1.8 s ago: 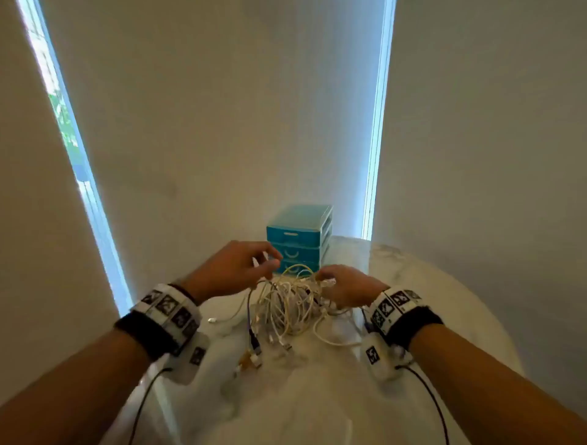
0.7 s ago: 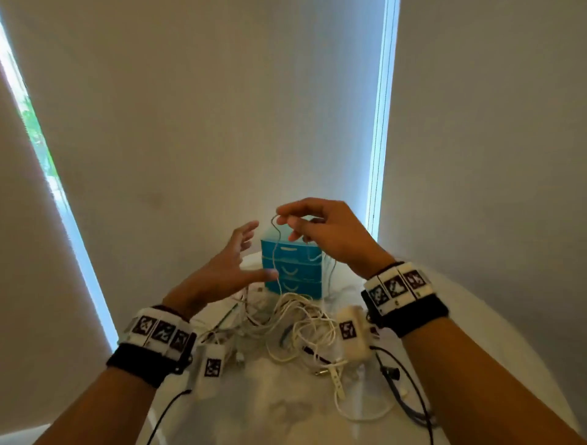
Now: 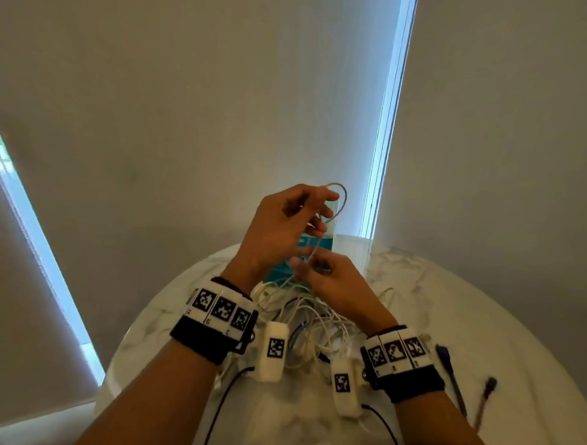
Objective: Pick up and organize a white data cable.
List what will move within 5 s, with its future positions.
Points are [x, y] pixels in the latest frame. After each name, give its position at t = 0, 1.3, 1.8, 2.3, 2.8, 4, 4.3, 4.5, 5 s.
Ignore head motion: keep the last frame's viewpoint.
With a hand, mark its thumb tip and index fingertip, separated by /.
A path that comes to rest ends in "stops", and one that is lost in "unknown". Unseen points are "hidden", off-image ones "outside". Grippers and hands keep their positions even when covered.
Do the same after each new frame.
white data cable: [332, 217] [335, 308] [329, 260] [320, 297] [347, 279] [307, 289] [316, 279] [345, 279] [346, 277]
left hand: [319, 191]/[329, 191] [339, 298]/[337, 316] [301, 258]/[303, 261] [295, 254]/[299, 254] [311, 252]/[335, 247] [159, 252]/[155, 254] [333, 238]/[339, 245] [340, 255]/[350, 271] [328, 281]/[334, 292]
right hand: [295, 258]/[292, 253] [351, 270]/[338, 275] [364, 265]/[357, 273] [376, 270]/[379, 263] [361, 266]/[344, 290] [343, 270]/[326, 269] [354, 267]/[349, 269] [360, 266]/[364, 266] [380, 254]/[364, 251]

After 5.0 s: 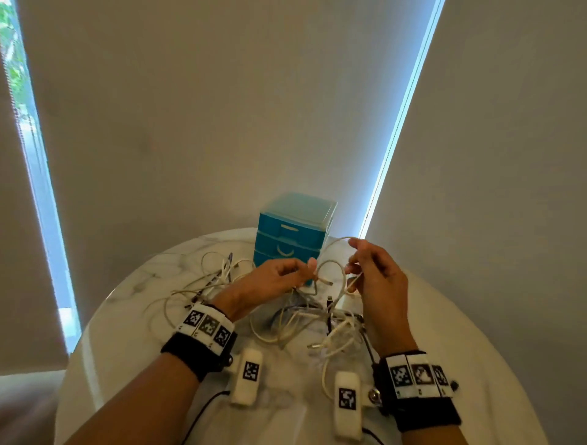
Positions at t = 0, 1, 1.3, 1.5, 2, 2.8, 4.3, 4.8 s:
white data cable: [332, 262] [305, 261] [297, 255] [298, 237] [303, 244] [292, 233] [319, 236] [352, 245]
tangled bunch of white cables: [301, 319] [301, 319] [301, 319] [301, 319] [301, 319] [301, 319] [307, 298] [313, 308]
left hand: [316, 263]/[319, 277] [301, 246]/[309, 255] [275, 226]/[291, 229] [304, 238]/[319, 243] [329, 280]/[333, 260] [307, 237]/[313, 244] [312, 264]/[307, 266] [324, 278]/[317, 298]
right hand: [367, 246]/[353, 242] [312, 291]/[316, 280] [353, 286]/[374, 270] [319, 271]/[328, 251] [340, 257]/[336, 254] [335, 270]/[333, 258] [339, 264]/[338, 264] [362, 259]/[357, 258]

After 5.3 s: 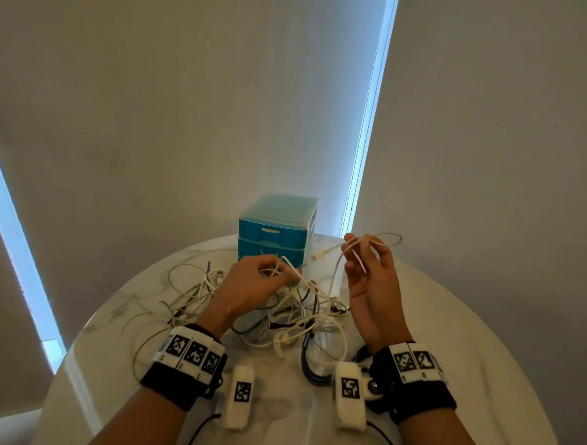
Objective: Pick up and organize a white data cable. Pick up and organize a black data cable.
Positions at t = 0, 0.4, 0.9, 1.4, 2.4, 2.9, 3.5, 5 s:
white data cable: [353, 242] [284, 237] [278, 254] [291, 254] [292, 255] [300, 251] [277, 243] [214, 217]
left hand: [298, 269]/[294, 273] [255, 241]/[249, 224] [278, 250]/[275, 231] [300, 270]/[291, 237] [285, 248]/[285, 238] [274, 251]/[284, 238] [274, 246]/[274, 226] [172, 196]/[190, 187]
right hand: [367, 245]/[364, 239] [364, 257]/[360, 252] [325, 228]/[296, 249] [311, 257]/[303, 268] [301, 260]/[304, 278] [365, 256]/[359, 253] [278, 280]/[286, 283] [225, 232]/[229, 247]

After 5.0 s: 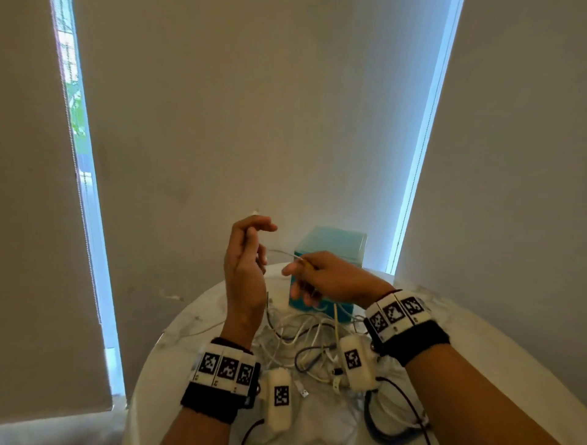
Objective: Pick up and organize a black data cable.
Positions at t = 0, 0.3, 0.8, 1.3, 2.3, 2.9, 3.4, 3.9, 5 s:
white data cable: [283, 252] [306, 269] [309, 276] [317, 273] [310, 281] [330, 300] [307, 282] [321, 295] [300, 284]
black data cable: [353, 385] [353, 385] [353, 385] [368, 393] [354, 240] [394, 252] [341, 250] [358, 248] [361, 265]
tangled bunch of white cables: [303, 344] [303, 344] [303, 344] [303, 344] [303, 344] [303, 344] [303, 344] [344, 353] [353, 328]
left hand: [251, 233]/[267, 225] [290, 250]/[298, 228] [324, 260]/[324, 268] [312, 260]/[322, 274] [340, 290]/[329, 282] [352, 299]/[354, 298] [331, 272]/[335, 285] [347, 292]/[343, 283] [319, 273]/[320, 276]
right hand: [290, 266]/[291, 280] [331, 266]/[328, 272] [354, 301]/[374, 309] [337, 348]/[326, 338] [367, 235]/[360, 219] [410, 256]/[413, 249] [330, 335]/[330, 313] [352, 301]/[352, 305] [399, 320]/[410, 312]

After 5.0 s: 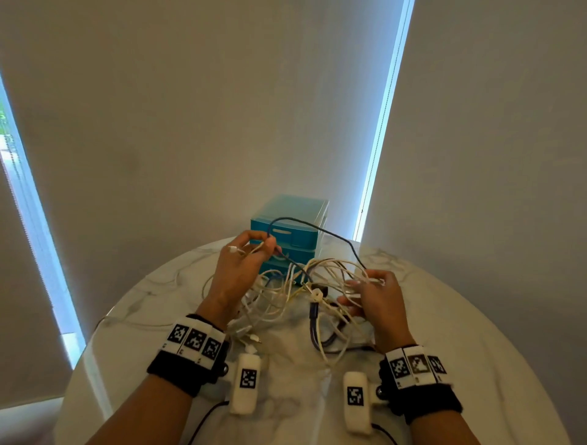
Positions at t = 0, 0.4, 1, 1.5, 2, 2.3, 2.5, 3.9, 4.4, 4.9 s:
white data cable: [251, 250] [251, 252] [276, 264] [281, 275] [274, 276] [278, 285] [284, 282] [261, 272] [272, 287] [258, 262]
black data cable: [312, 228] [315, 228] [340, 268] [390, 241] [393, 260] [383, 256] [385, 269] [337, 259] [351, 268] [353, 262]
tangled bunch of white cables: [303, 289] [294, 298] [305, 304] [316, 297] [310, 313] [311, 329] [311, 329] [286, 313] [299, 319] [299, 319]
left hand: [271, 238]/[272, 241] [279, 235]/[280, 238] [312, 259]/[305, 237] [302, 277]/[302, 277] [317, 287]/[320, 275] [330, 294]/[337, 290] [328, 295]/[325, 292] [277, 283]/[263, 286] [301, 254]/[318, 278] [283, 243]/[277, 230]
right hand: [351, 280]/[362, 272] [324, 262]/[323, 255] [328, 263]/[327, 267] [371, 254]/[361, 253] [384, 257]/[370, 245] [380, 258]/[370, 245] [383, 261]/[370, 251] [350, 235]/[340, 235] [369, 252]/[357, 248] [370, 250]/[356, 248]

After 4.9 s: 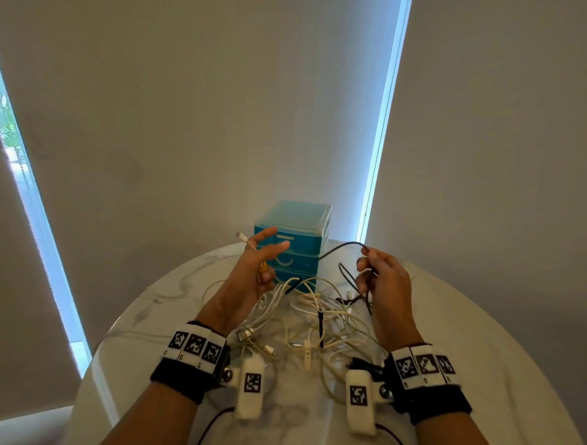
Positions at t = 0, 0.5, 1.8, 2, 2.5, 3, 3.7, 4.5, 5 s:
white data cable: [262, 268] [278, 275] [273, 268] [274, 267] [278, 268] [281, 269] [275, 277] [235, 283] [243, 300]
black data cable: [358, 266] [335, 240] [423, 346] [423, 346] [423, 346] [423, 346] [423, 346] [305, 268] [321, 303]
left hand: [287, 249]/[280, 236] [285, 237]/[308, 268] [269, 237]/[281, 231] [271, 240]/[280, 228] [224, 227]/[240, 226] [284, 248]/[292, 267] [256, 239]/[272, 247] [194, 223]/[221, 236] [280, 226]/[282, 247]
right hand: [374, 254]/[360, 252] [356, 251]/[344, 250] [283, 277]/[301, 274] [283, 278]/[277, 294] [303, 277]/[288, 288] [293, 282]/[287, 294] [286, 288]/[286, 296] [319, 274]/[319, 276] [372, 270]/[359, 252]

